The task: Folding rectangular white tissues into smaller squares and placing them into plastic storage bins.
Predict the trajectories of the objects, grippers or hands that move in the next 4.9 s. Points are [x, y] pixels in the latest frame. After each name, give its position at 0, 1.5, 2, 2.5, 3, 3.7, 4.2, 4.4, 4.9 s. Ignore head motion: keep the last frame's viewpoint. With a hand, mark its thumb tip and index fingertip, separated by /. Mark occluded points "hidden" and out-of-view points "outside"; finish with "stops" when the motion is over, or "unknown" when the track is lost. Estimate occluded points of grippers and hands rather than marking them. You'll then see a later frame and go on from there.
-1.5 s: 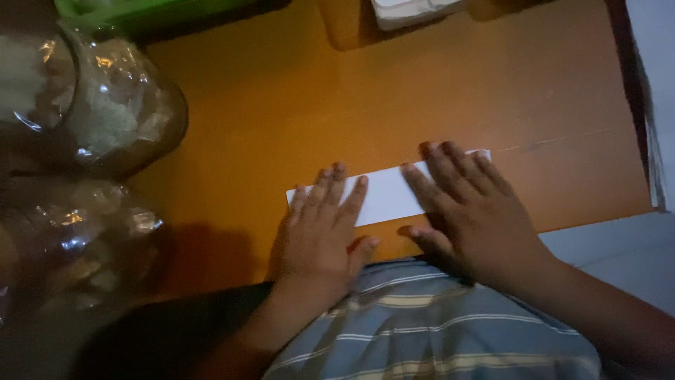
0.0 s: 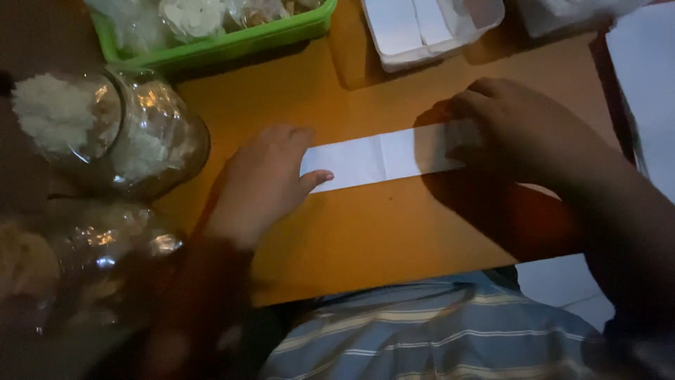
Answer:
white folded tissue: [384, 156] [381, 150] [384, 153] [387, 153] [377, 160] [355, 175] [397, 163] stops
left hand: [327, 177]/[308, 152] [338, 166]/[341, 133] [384, 182]/[370, 129] [340, 182]/[325, 130] [312, 172]/[301, 159] [342, 156]/[341, 135] [341, 173]/[357, 149] [341, 170]/[339, 157] [351, 182]/[344, 163]
right hand: [457, 156]/[446, 107] [433, 163]/[421, 118] [386, 180]/[384, 118] [452, 155]/[453, 94] [409, 193]/[389, 167] [380, 206]/[364, 184] [398, 143]/[369, 174] [403, 158]/[371, 181] [416, 184]/[403, 161]

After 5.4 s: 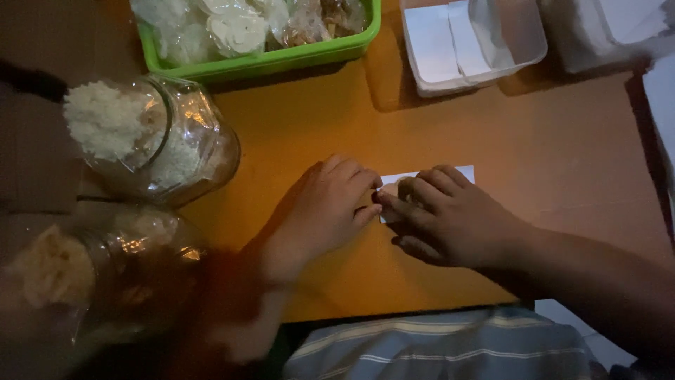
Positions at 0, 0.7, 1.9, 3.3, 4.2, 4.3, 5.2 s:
white folded tissue: [426, 190] [425, 192] [418, 194] [422, 191] outside outside [444, 23]
left hand: [378, 209]/[373, 190] [371, 234]/[378, 183] [380, 258]/[391, 192] [406, 203]/[398, 170] outside outside outside
right hand: [396, 241]/[380, 195] [401, 260]/[375, 220] [402, 249]/[389, 181] [435, 216]/[431, 176] [507, 24]/[508, 15] [494, 40]/[496, 24] [475, 72]/[465, 54]

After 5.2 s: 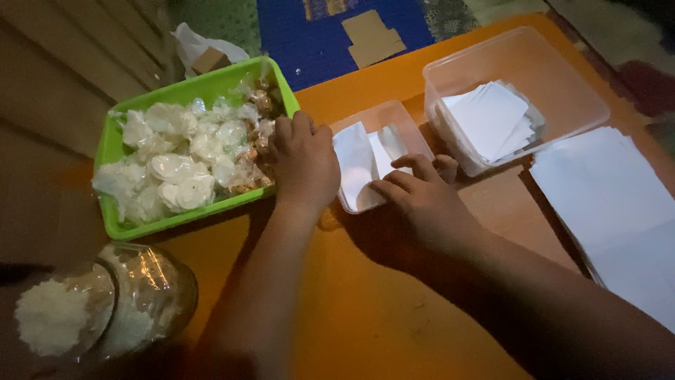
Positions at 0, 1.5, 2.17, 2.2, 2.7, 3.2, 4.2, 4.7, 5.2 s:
white folded tissue: [353, 164] [370, 161] [363, 168] stops
white rectangular tissue: [624, 224] [624, 224] [624, 224] [624, 224] [624, 224] [629, 224] [633, 229] [614, 232] [542, 277]
left hand: [326, 138]/[319, 145] [355, 167]/[355, 163] [553, 269]/[570, 244] [561, 271]/[580, 247] [631, 286]/[638, 246] [630, 293]/[632, 247] [624, 273]/[633, 240] [587, 226]/[602, 228] [517, 252]/[511, 252]
right hand: [384, 201]/[373, 188] [385, 210]/[381, 190] [573, 284]/[587, 231] [585, 286]/[602, 235] [603, 305]/[639, 270] [643, 305]/[642, 292] outside outside outside

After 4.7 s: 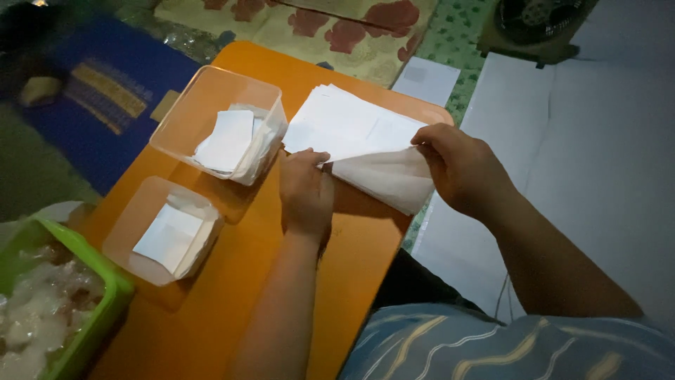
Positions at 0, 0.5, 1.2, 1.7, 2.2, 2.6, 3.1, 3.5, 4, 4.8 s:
white rectangular tissue: [356, 151] [327, 218] [250, 334] [196, 335] [235, 346] [243, 345] [247, 340] [248, 343] [251, 338] [246, 339]
left hand: [326, 164]/[329, 160] [272, 222]/[271, 225] outside/[180, 379] outside outside [245, 366]/[217, 344] [270, 354]/[230, 324] [268, 368]/[214, 335] outside/[178, 368] outside
right hand: [422, 146]/[413, 141] [365, 169]/[366, 157] [250, 276]/[261, 263] [243, 289]/[241, 282] [271, 333]/[271, 329] [277, 342]/[221, 309] [248, 366]/[207, 330] [255, 363]/[211, 329] [295, 317]/[242, 271] [306, 317]/[308, 301]

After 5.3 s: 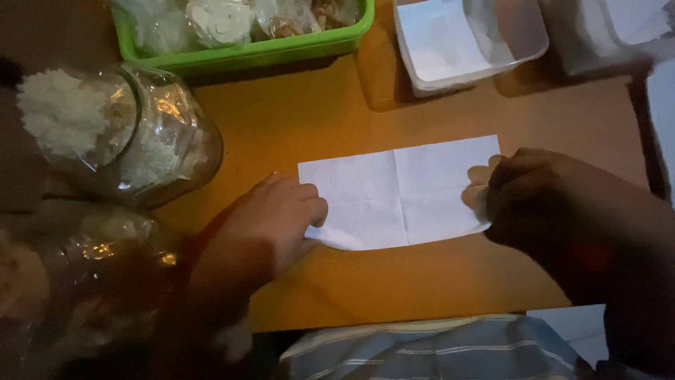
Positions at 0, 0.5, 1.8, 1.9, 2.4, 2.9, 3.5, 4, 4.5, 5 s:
white rectangular tissue: [401, 198] [400, 186] [396, 173] [399, 172] [397, 171] [396, 171] stops
left hand: [314, 246]/[311, 232] [317, 234]/[306, 224] [383, 232]/[380, 163] [404, 248]/[396, 175] [410, 251]/[392, 173] [410, 249]/[394, 172] [410, 246]/[402, 171] [361, 218]/[323, 153] [346, 208]/[298, 146] [316, 187]/[307, 167]
right hand: [478, 236]/[496, 244] [502, 189]/[505, 188] [450, 207]/[458, 137] [426, 227]/[422, 160] [424, 255]/[421, 182] [441, 239]/[518, 160] [409, 257]/[401, 168] [410, 249]/[403, 165] [431, 198]/[456, 129] [466, 182]/[454, 144]

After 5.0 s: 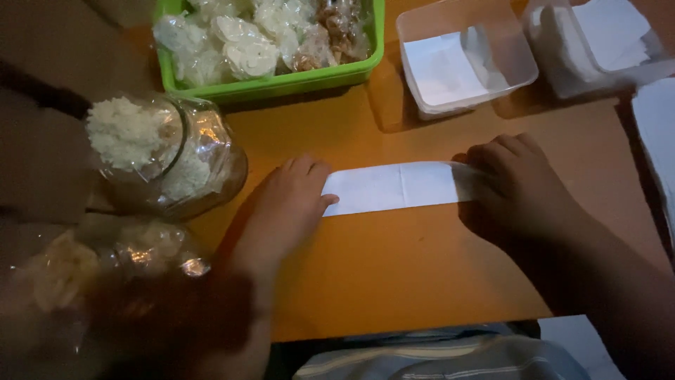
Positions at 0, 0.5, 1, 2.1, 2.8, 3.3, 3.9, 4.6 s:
white rectangular tissue: [402, 186] [405, 165] [404, 197] [404, 194] [405, 195] [390, 205] [430, 199] [428, 196]
left hand: [331, 203]/[324, 184] [323, 180]/[330, 173] [324, 217]/[335, 210] [378, 220]/[336, 166] [338, 211]/[332, 197] [361, 194]/[358, 174] [370, 200]/[377, 188] [381, 216]/[377, 201]
right hand: [472, 196]/[459, 161] [468, 172]/[493, 143] [472, 213]/[472, 197] [439, 227]/[444, 157] [435, 254]/[421, 203] [417, 268]/[399, 214] [419, 268]/[391, 218] [455, 199]/[474, 165]

